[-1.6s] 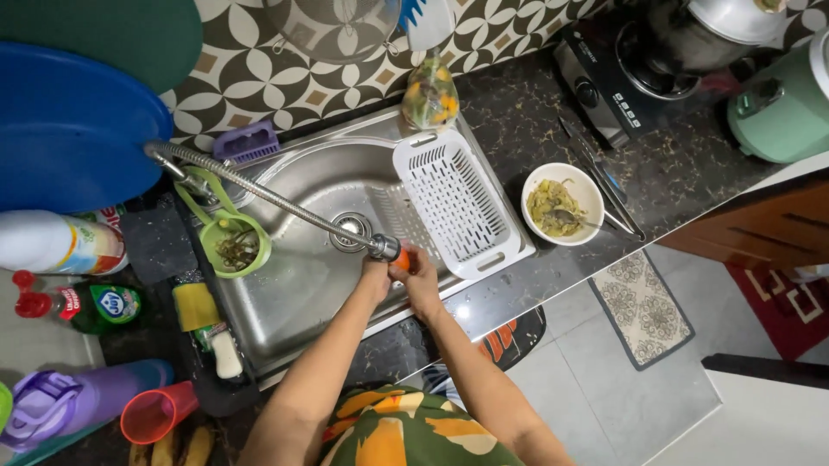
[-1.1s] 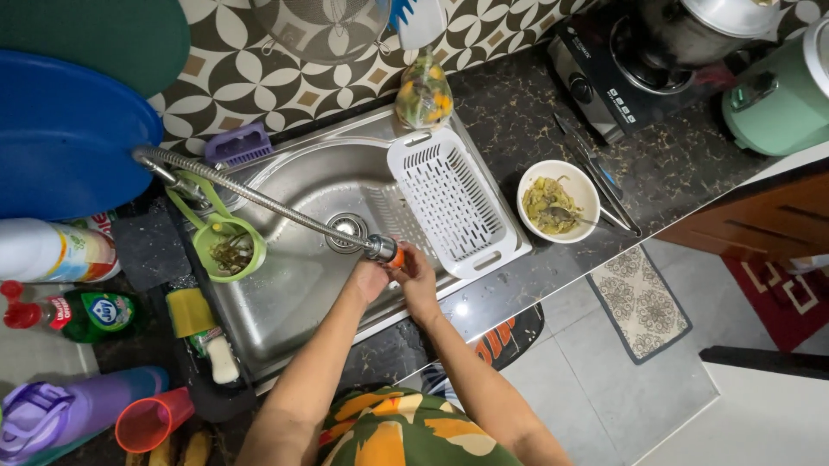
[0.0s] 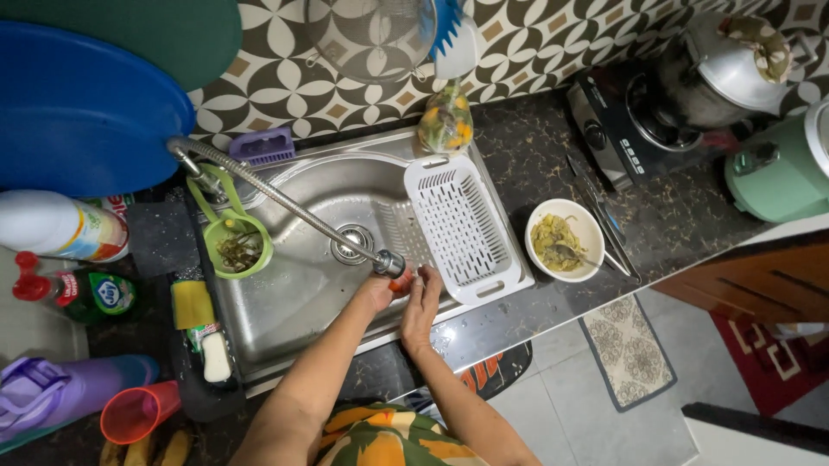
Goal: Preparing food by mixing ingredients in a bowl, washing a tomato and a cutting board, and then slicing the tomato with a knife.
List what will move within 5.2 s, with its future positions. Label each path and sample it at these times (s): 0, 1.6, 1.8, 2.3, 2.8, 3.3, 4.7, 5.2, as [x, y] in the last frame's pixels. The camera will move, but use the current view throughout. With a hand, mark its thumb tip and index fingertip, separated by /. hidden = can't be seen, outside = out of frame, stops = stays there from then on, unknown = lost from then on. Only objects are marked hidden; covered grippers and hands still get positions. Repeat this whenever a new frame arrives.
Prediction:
red tomato: [400, 282] [408, 280] [407, 283] [456, 295] [449, 316] [391, 326] [374, 326] [370, 326]
round teal cutting board with yellow handle: [149, 34] [149, 34] [149, 34] [149, 34] [149, 34] [149, 34] [149, 34] outside
left hand: [407, 266]/[409, 262] [304, 258]/[303, 266] [356, 316]/[359, 325] [437, 309]/[425, 291] [458, 309]/[447, 298] [401, 314]/[389, 312] [385, 316]/[368, 313] unknown
right hand: [421, 278]/[424, 265] [414, 273]/[402, 268] [404, 282]/[405, 271] [449, 306]/[459, 283] [572, 295]/[562, 281] [552, 299]/[548, 297] [404, 179]/[397, 177] outside

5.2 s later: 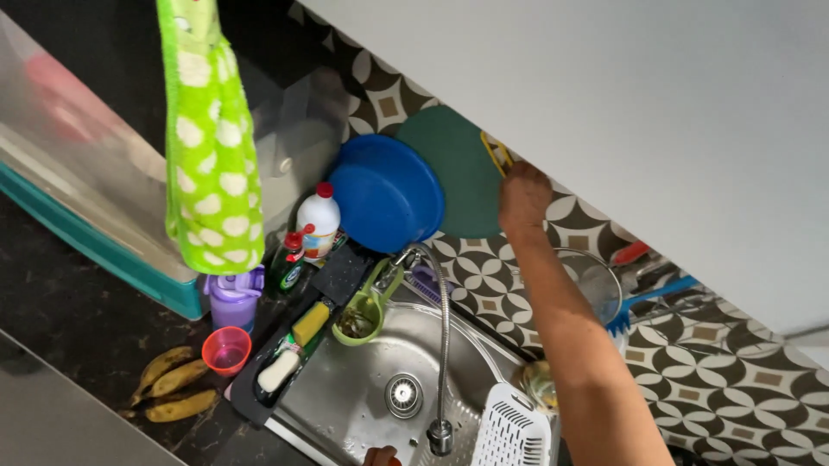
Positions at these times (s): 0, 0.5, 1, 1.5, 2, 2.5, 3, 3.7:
red tomato: outside outside outside outside outside outside [458, 408] [431, 296]
round teal cutting board with yellow handle: [456, 171] [485, 173] [618, 338] outside outside outside outside [454, 432]
right hand: [518, 171]/[520, 175] [554, 172]/[562, 156] [719, 385]/[714, 380] outside outside outside outside [470, 463]/[477, 456]

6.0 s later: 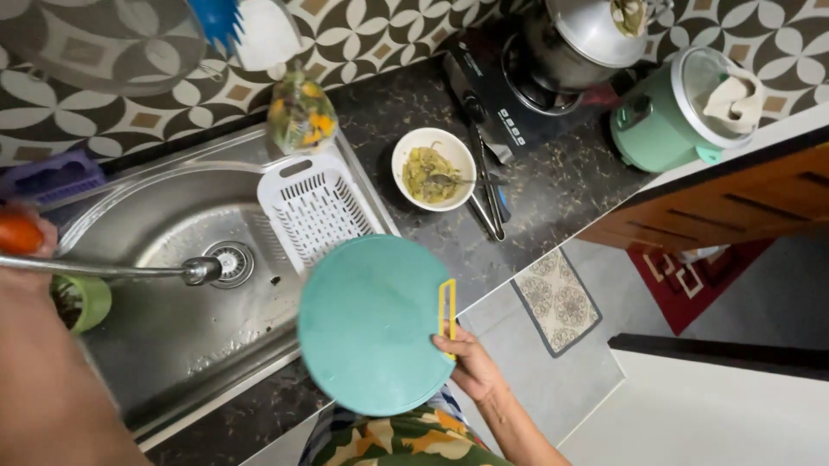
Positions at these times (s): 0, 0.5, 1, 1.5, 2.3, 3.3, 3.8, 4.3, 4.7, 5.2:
red tomato: [17, 233] [237, 379] hidden hidden [452, 343] hidden hidden [387, 407] [416, 329] [472, 253]
round teal cutting board with yellow handle: [377, 324] [440, 279] [459, 266] [475, 260] stops
metal tongs: [484, 201] [484, 201] [491, 192] [495, 192] [589, 186] outside outside hidden hidden hidden
kitchen knife with black and blue handle: [494, 181] [494, 181] [494, 181] [494, 181] [494, 181] [494, 181] [494, 181] [494, 181] [494, 181] [519, 184]
left hand: outside/[0, 214] [234, 354]/[244, 348] [463, 319]/[451, 326] [468, 321]/[459, 329] [458, 324]/[458, 332] [394, 393]/[382, 385] [377, 398]/[382, 397] [380, 388]/[388, 388] [440, 327]/[430, 309] [499, 261]/[482, 243]
right hand: [434, 342]/[434, 332] [485, 299]/[491, 296] [523, 211]/[532, 205] [528, 222]/[538, 214] [661, 209]/[670, 201] outside outside unknown

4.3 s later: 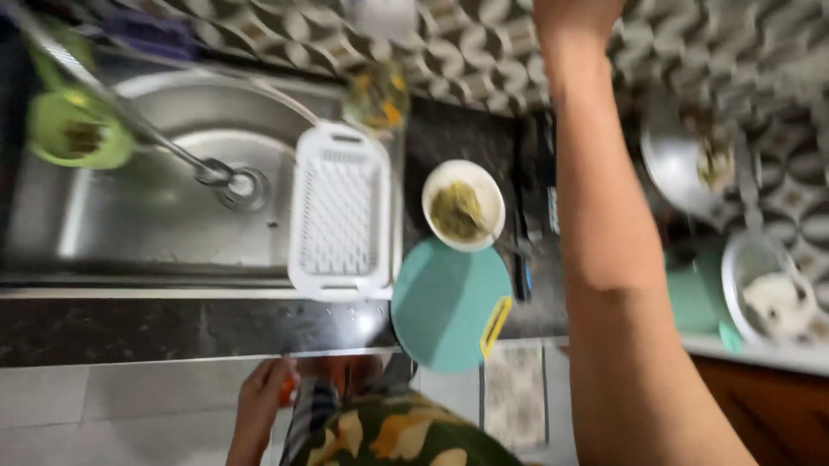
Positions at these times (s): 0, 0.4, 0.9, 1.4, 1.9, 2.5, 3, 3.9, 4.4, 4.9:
red tomato: [286, 386] [349, 328] [443, 293] [445, 294] stops
kitchen knife with black and blue handle: [521, 252] [521, 252] [529, 259] [494, 362] [425, 338] [229, 275] [203, 223] [225, 219] [221, 279] [230, 295]
chrome faucet handle: hidden hidden hidden hidden hidden outside [47, 29] [47, 29] [47, 29] [84, 18]
left hand: [289, 360]/[296, 366] [374, 332]/[377, 314] [468, 313]/[462, 288] [456, 309]/[451, 279] [344, 294]/[342, 274] [69, 28]/outside [81, 72]/[70, 37] [227, 177]/[232, 177] [155, 67]/[148, 63] [80, 14]/outside

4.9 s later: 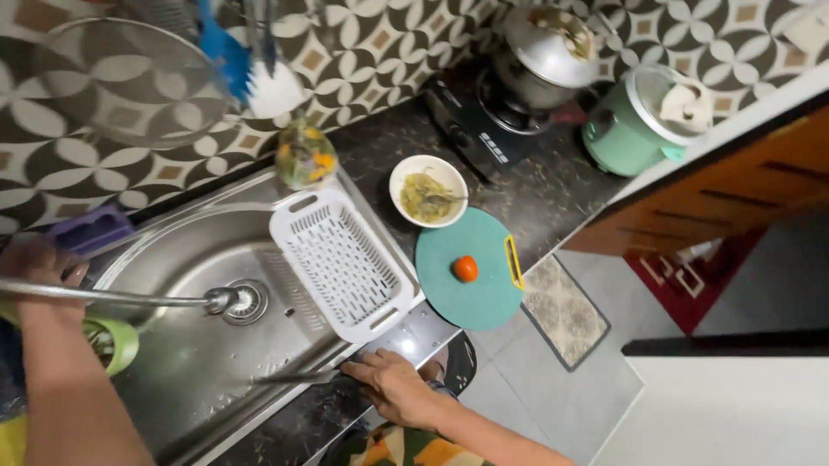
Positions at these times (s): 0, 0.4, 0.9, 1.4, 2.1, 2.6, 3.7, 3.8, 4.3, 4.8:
red tomato: [465, 269] [465, 269] [465, 269] [465, 269] [478, 257] [479, 256] [480, 258] [479, 256] [478, 256] [469, 258]
kitchen knife with black and blue handle: [324, 377] [376, 338] [502, 303] [539, 266] [537, 277] [531, 274] [510, 257] [506, 256] [509, 261] [523, 268]
left hand: [32, 258]/[36, 237] [171, 365]/[166, 356] [455, 311]/[437, 301] [504, 276]/[487, 260] [503, 260]/[484, 250] [501, 262]/[486, 247] [498, 261]/[482, 248] [498, 261]/[482, 248] [497, 266]/[482, 251] [488, 257]/[469, 255]
right hand: [365, 389]/[342, 366] [407, 356]/[396, 336] [512, 315]/[504, 302] [559, 288]/[554, 284] [557, 302]/[547, 277] [555, 300]/[548, 271] [526, 281]/[514, 258] [521, 279]/[510, 256] [525, 284]/[514, 260] [541, 290]/[529, 267]

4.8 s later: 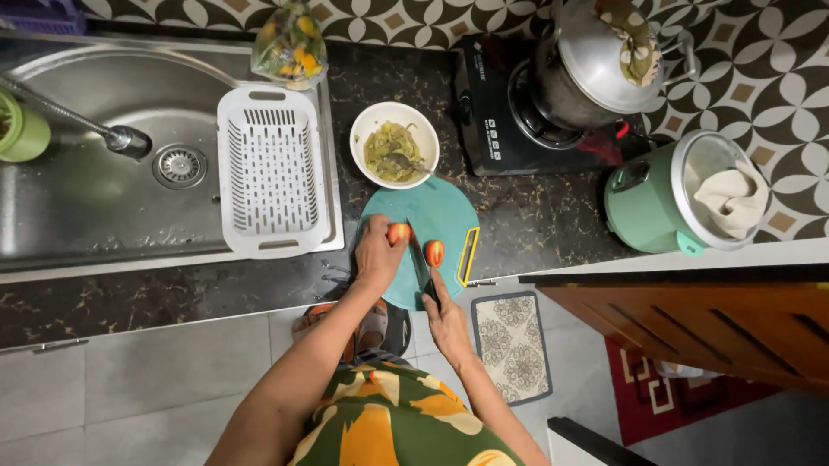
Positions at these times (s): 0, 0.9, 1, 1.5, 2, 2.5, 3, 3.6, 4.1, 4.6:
red tomato: [399, 234] [392, 240] [392, 240] [394, 239] [391, 240] [399, 251] [392, 244] [384, 236] stops
kitchen knife with black and blue handle: [422, 265] [416, 269] [416, 269] [409, 245] [421, 273] [421, 260] [451, 264] [455, 285] [460, 267] [461, 265]
left hand: [406, 240]/[390, 228] [393, 241]/[391, 227] [393, 242]/[392, 228] [394, 241]/[393, 227] [391, 244]/[389, 233] [405, 257]/[403, 243] [395, 247]/[397, 228] [437, 254]/[430, 240] [441, 253]/[439, 227] [444, 251]/[441, 225]
right hand: [425, 296]/[431, 267] [430, 311]/[428, 280] [430, 311]/[427, 279] [423, 284]/[418, 252] [430, 302]/[430, 272] [431, 296]/[429, 267] [453, 295]/[458, 269] [457, 315]/[463, 291] [465, 311]/[467, 282] [471, 304]/[470, 275]

